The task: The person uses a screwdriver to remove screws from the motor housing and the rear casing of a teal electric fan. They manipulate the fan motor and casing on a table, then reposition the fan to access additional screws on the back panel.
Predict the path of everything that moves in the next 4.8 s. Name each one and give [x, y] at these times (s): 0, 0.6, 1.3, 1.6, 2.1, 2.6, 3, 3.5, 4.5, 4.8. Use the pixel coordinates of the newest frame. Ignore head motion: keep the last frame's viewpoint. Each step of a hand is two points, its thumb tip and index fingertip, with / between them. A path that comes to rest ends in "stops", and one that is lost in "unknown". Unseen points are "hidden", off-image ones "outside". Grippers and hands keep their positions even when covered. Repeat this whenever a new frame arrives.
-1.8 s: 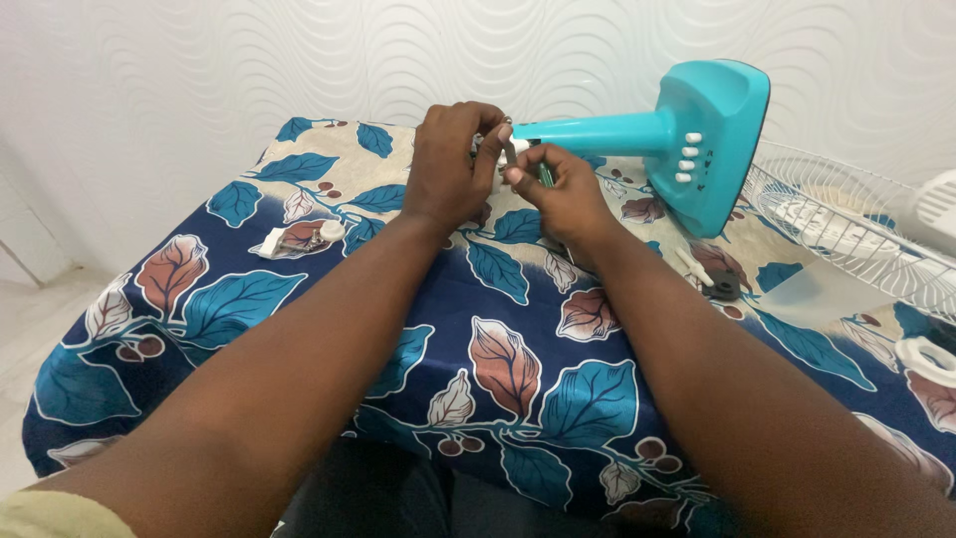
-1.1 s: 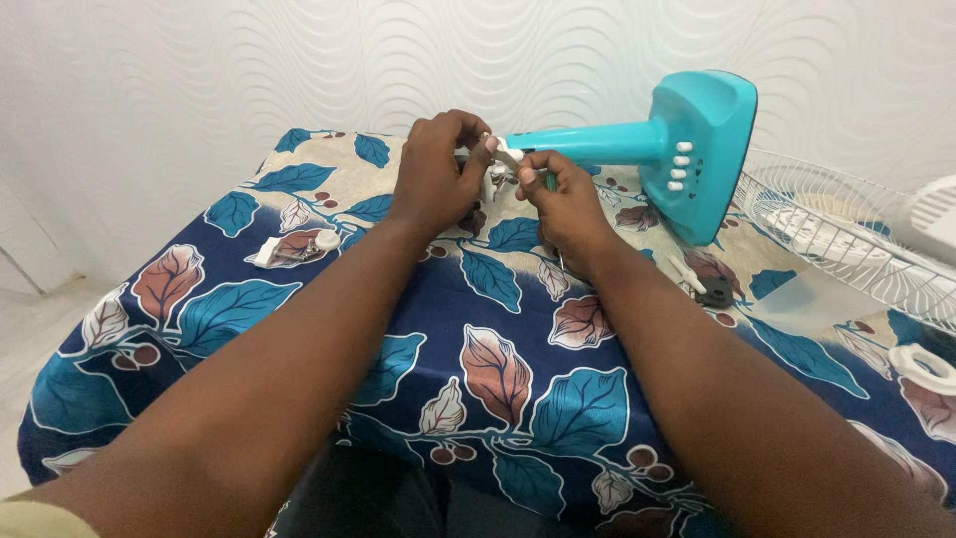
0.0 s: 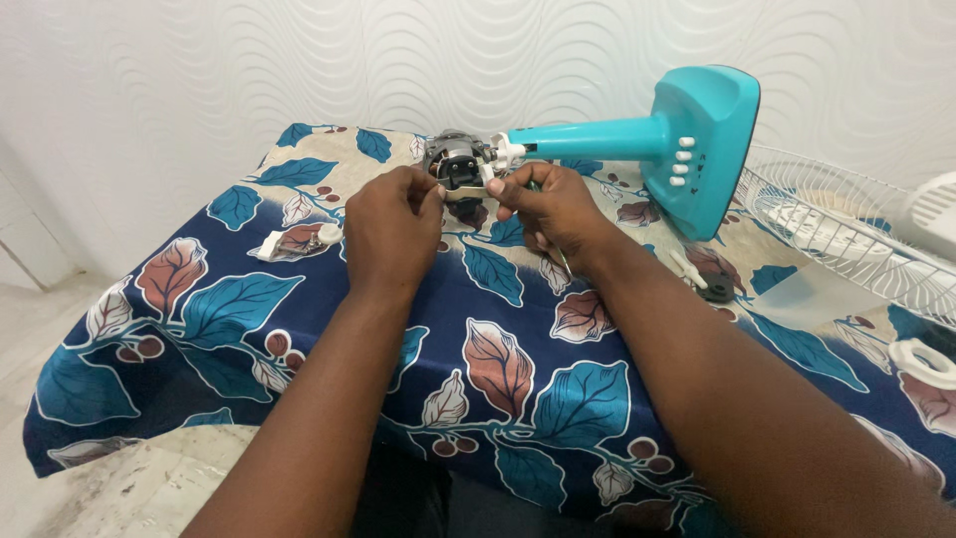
flat metal linkage arm: [465, 191] [468, 190] [470, 191] [472, 191] [507, 166] [654, 201] [671, 260] [672, 278] stops
green-handled screwdriver: [544, 217] [549, 221] [551, 219] [554, 221] [551, 225] hidden hidden hidden [560, 259] [562, 260]
left hand: [439, 191]/[431, 187] [331, 222]/[326, 219] [398, 205]/[383, 195] [443, 188]/[438, 196] [463, 170]/[459, 184] [614, 174]/[602, 172] [654, 231]/[642, 219] [661, 210]/[652, 206] [461, 126]/[452, 150] [460, 126]/[453, 150]
right hand: [493, 184]/[509, 195] [496, 183]/[510, 193] [496, 180]/[508, 190] [503, 175]/[513, 188] [538, 167]/[524, 190] [488, 223]/[493, 177] [497, 228]/[506, 202] [508, 226]/[517, 211] [494, 180]/[503, 188] [495, 177]/[509, 196]

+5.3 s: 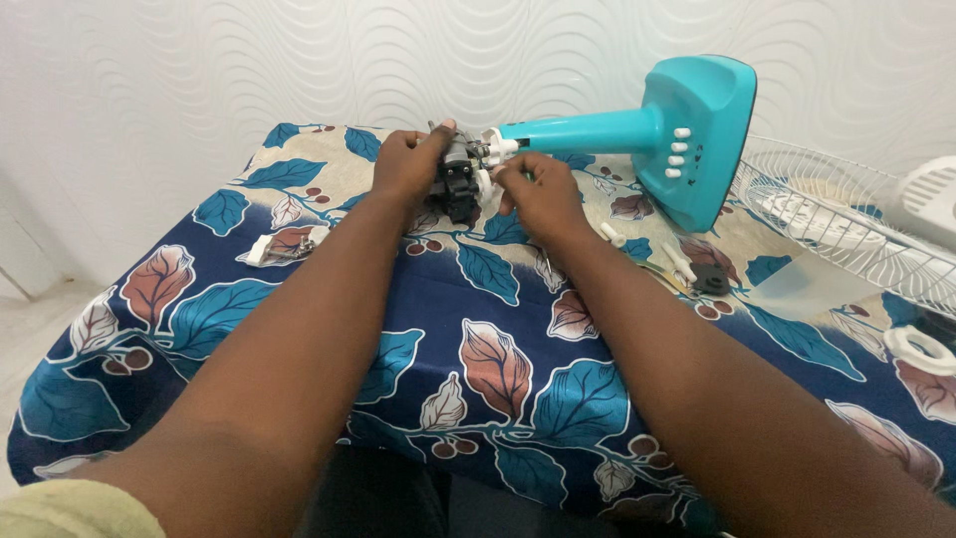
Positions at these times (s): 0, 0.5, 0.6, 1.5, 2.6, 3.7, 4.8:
green-handled screwdriver: [545, 257] [534, 200] [528, 196] [518, 176] [521, 185] [499, 192] [495, 191]
right hand: [499, 172]/[496, 183] [534, 156]/[516, 172] [531, 149]/[513, 168] [492, 171]/[511, 169] [493, 174]/[519, 172] [477, 178]/[503, 208] [480, 184]/[503, 202]

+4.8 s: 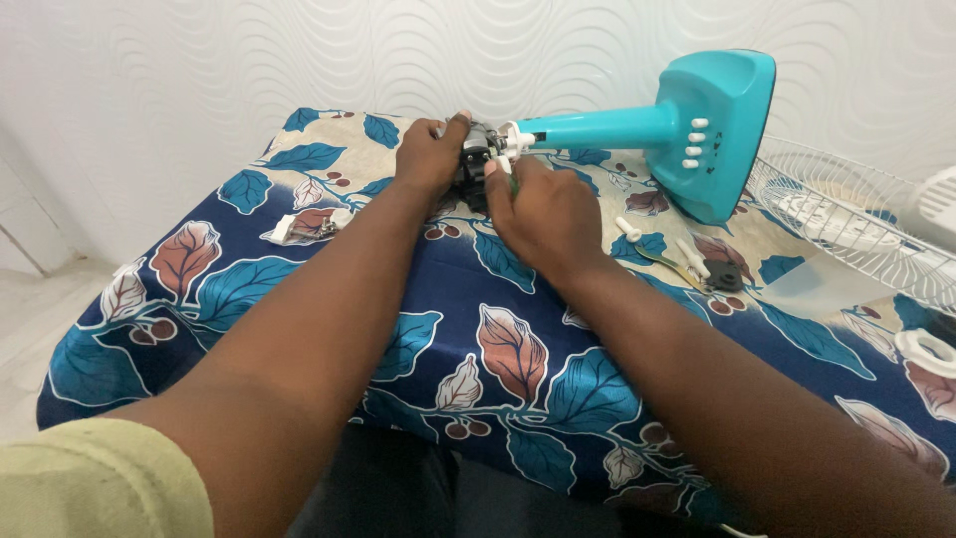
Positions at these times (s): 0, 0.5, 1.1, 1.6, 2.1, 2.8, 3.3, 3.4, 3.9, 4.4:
green-handled screwdriver: [511, 181] [515, 172] [499, 170] [496, 163] [493, 156] hidden hidden hidden [520, 141] [556, 130]
right hand: [496, 173]/[518, 192] [519, 162]/[511, 172] [508, 174]/[515, 186] [502, 191]/[522, 190] [496, 175]/[496, 202] [493, 191]/[503, 196] [486, 191]/[498, 193] [487, 180]/[503, 197] [486, 185]/[514, 175] [492, 169]/[535, 149]

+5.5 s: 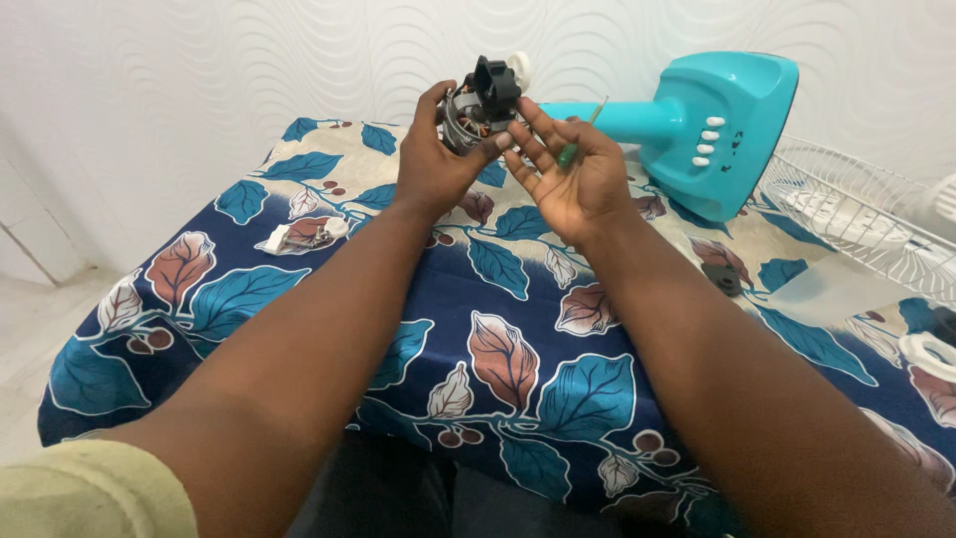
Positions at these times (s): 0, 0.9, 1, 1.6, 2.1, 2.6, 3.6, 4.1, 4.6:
green-handled screwdriver: [577, 143] [539, 155] [539, 158] [546, 130] [540, 136] [539, 134] [543, 141] [534, 141] [543, 141]
left hand: [507, 141]/[455, 83] [487, 159]/[443, 76] [486, 163]/[442, 76] [487, 157]/[445, 73] [490, 160]/[449, 79] [499, 171]/[458, 86] stops
right hand: [562, 121]/[569, 128] [528, 159]/[525, 164] [523, 161]/[532, 149] [528, 126]/[533, 124] [517, 130]/[527, 128] [511, 121]/[537, 140] [519, 136]/[538, 139] [510, 145]/[521, 137] [519, 132]/[536, 130]

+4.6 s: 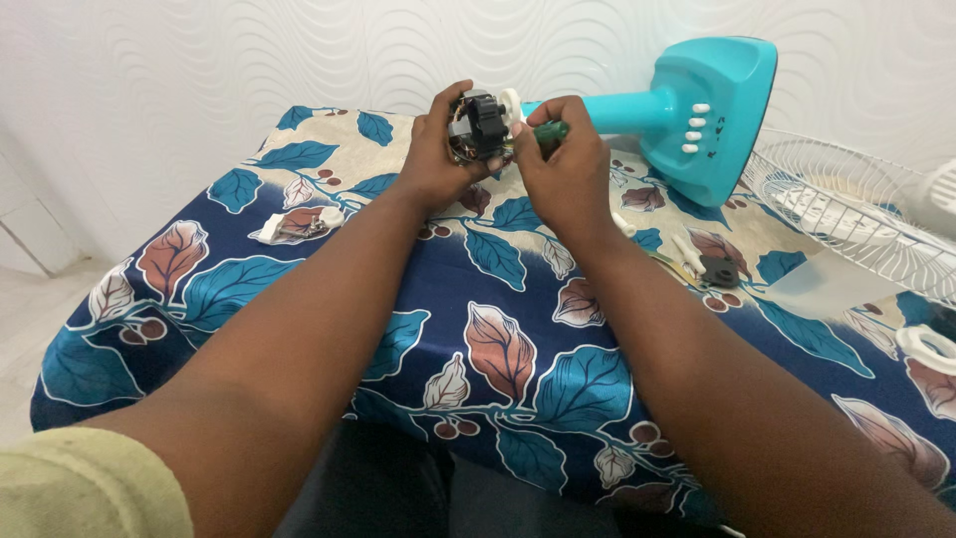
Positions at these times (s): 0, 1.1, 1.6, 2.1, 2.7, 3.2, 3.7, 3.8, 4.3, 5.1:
green-handled screwdriver: [542, 133] [542, 138] [546, 132] [545, 136] [539, 139] [538, 134] [540, 150] [538, 153] [543, 153] [552, 136]
right hand: [518, 124]/[535, 122] [516, 129]/[524, 131] [516, 122]/[523, 129] [515, 126]/[523, 134] [517, 145]/[525, 132] [514, 138]/[525, 131] [515, 148]/[528, 141] [513, 152]/[523, 143] [516, 152]/[514, 149] [526, 129]/[534, 123]

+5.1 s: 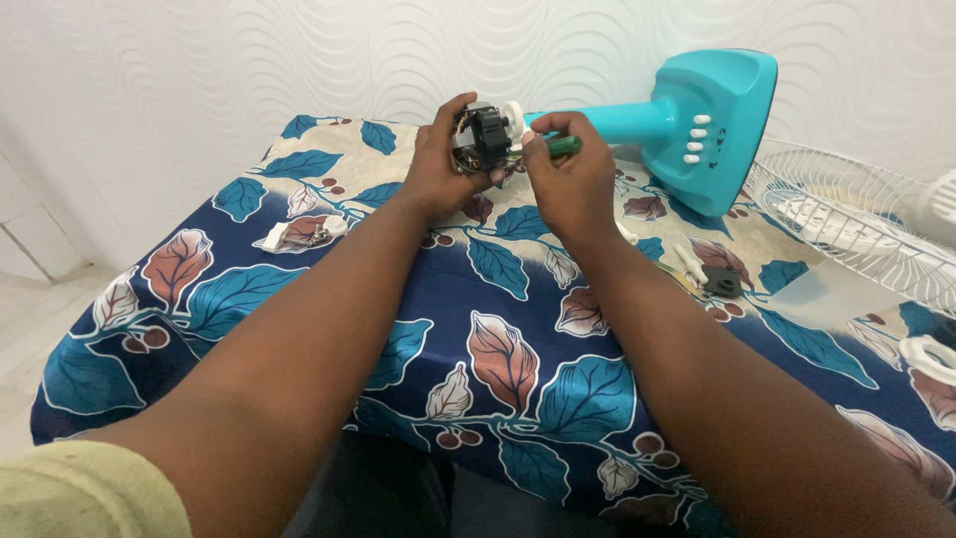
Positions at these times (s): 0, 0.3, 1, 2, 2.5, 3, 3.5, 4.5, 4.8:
green-handled screwdriver: [553, 146] [546, 152] [556, 152] [535, 158] [556, 151] stops
right hand: [528, 139]/[536, 133] [525, 154]/[537, 143] [528, 131]/[529, 140] [510, 160]/[515, 159] [530, 132]/[550, 134] [529, 151]/[539, 143] [525, 149]/[539, 143] [530, 123]/[543, 138] [535, 136]/[544, 140]

